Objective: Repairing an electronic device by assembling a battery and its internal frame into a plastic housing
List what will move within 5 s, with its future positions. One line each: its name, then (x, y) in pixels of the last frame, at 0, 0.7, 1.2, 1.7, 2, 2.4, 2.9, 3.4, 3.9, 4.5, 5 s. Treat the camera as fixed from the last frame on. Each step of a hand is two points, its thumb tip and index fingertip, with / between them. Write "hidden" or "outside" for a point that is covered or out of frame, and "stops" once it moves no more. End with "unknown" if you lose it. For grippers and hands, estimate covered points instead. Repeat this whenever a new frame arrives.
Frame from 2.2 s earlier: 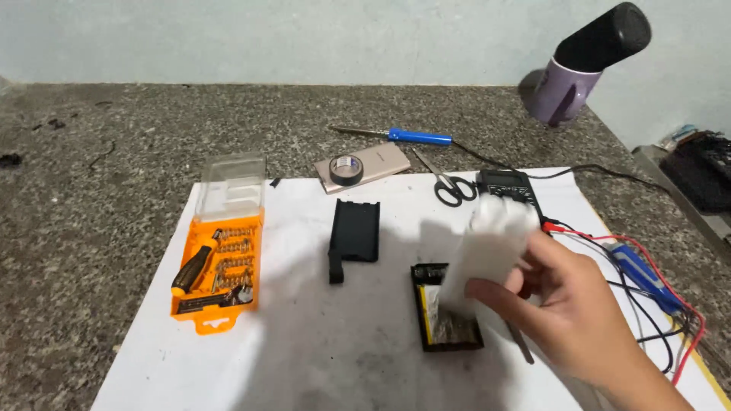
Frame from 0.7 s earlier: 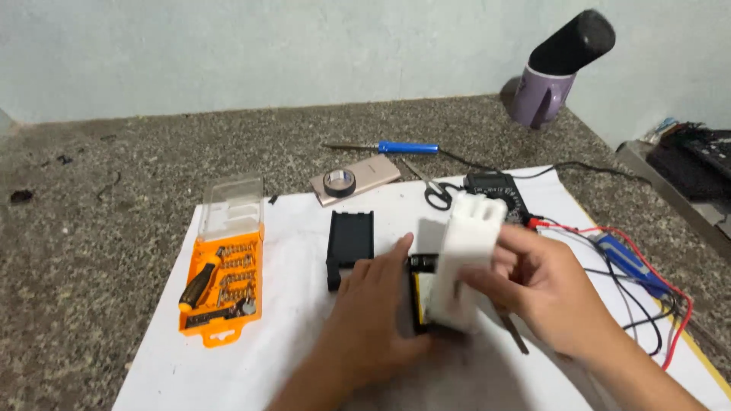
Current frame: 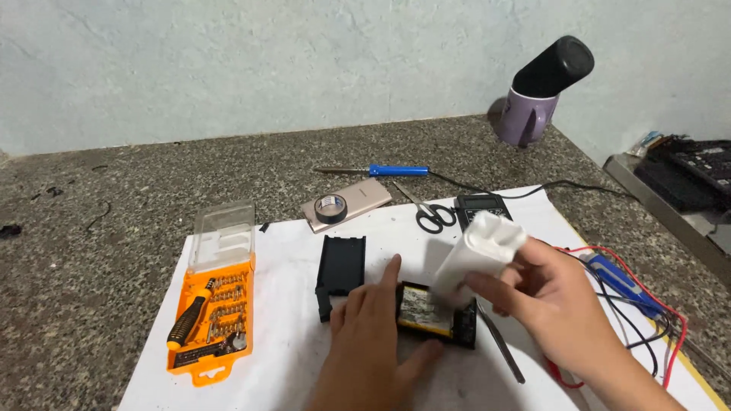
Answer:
white cleaning brush: (477, 258) (486, 244) (478, 259) (472, 272) (486, 253) (473, 269) (456, 281) (481, 256) (471, 269) (487, 257) (480, 255)
black device housing with battery: (436, 314) (431, 307) (423, 308) (412, 294) (409, 295) (408, 296) (439, 332) (440, 328) (439, 328) (431, 318) (435, 317)
left hand: (439, 347)/(395, 260) (454, 363)/(396, 257) (439, 357)/(409, 251) (428, 322)/(375, 240) (421, 320)/(371, 241) (428, 323)/(372, 239) (421, 376)/(405, 254) (439, 364)/(400, 253) (433, 367)/(399, 252) (397, 350)/(397, 253) (470, 354)/(414, 256)
right hand: (471, 283)/(472, 259) (497, 259)/(494, 240) (479, 272)/(495, 247) (471, 296)/(486, 287) (480, 283)/(493, 262) (474, 303)/(484, 280) (452, 309)/(461, 291) (474, 269)/(488, 274) (462, 285)/(470, 260) (492, 272)/(492, 262) (480, 269)/(488, 269)

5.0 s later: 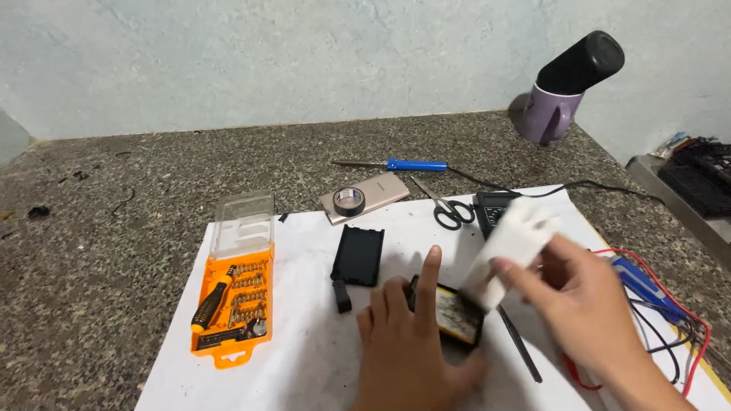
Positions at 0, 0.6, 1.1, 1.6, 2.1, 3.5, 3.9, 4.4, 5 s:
white cleaning brush: (508, 253) (483, 283) (510, 274) (459, 237) (446, 227) stops
black device housing with battery: (450, 313) (442, 315) (449, 321) (448, 320) (448, 320) (445, 278) (442, 278) (441, 278) (436, 283)
left hand: (485, 351)/(432, 251) (453, 369)/(411, 246) (464, 370)/(423, 251) (367, 286)/(351, 253) (369, 291)/(359, 275) (436, 296)/(401, 246) (431, 298)/(421, 255) (429, 297)/(417, 255) (416, 292)/(421, 254)
right hand: (499, 268)/(507, 268) (471, 293)/(467, 263) (512, 269)/(512, 227) (506, 270)/(498, 245) (493, 278)/(481, 267) (472, 289)/(472, 268) (470, 290)/(469, 267) (468, 292)/(469, 272) (462, 303)/(468, 276)

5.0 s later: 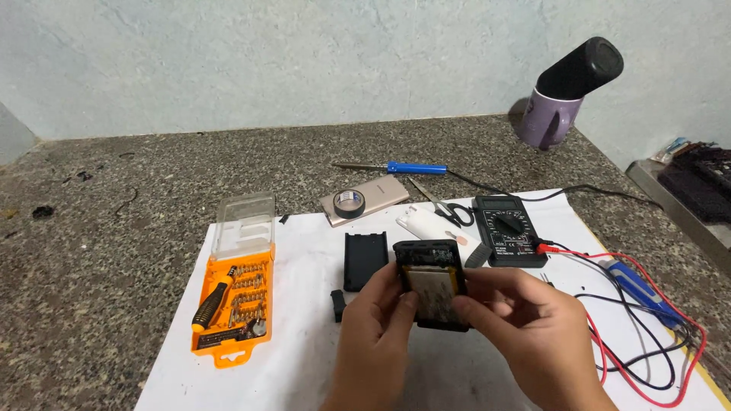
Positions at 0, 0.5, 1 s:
black device housing with battery: (433, 285) (436, 309) (437, 318)
black plastic back cover: (365, 260) (367, 257) (384, 245)
left hand: (413, 294)/(418, 256) (398, 288)/(389, 281) (392, 283)/(393, 274)
right hand: (459, 305)/(465, 279) (456, 312)/(450, 289) (466, 295)/(459, 276)

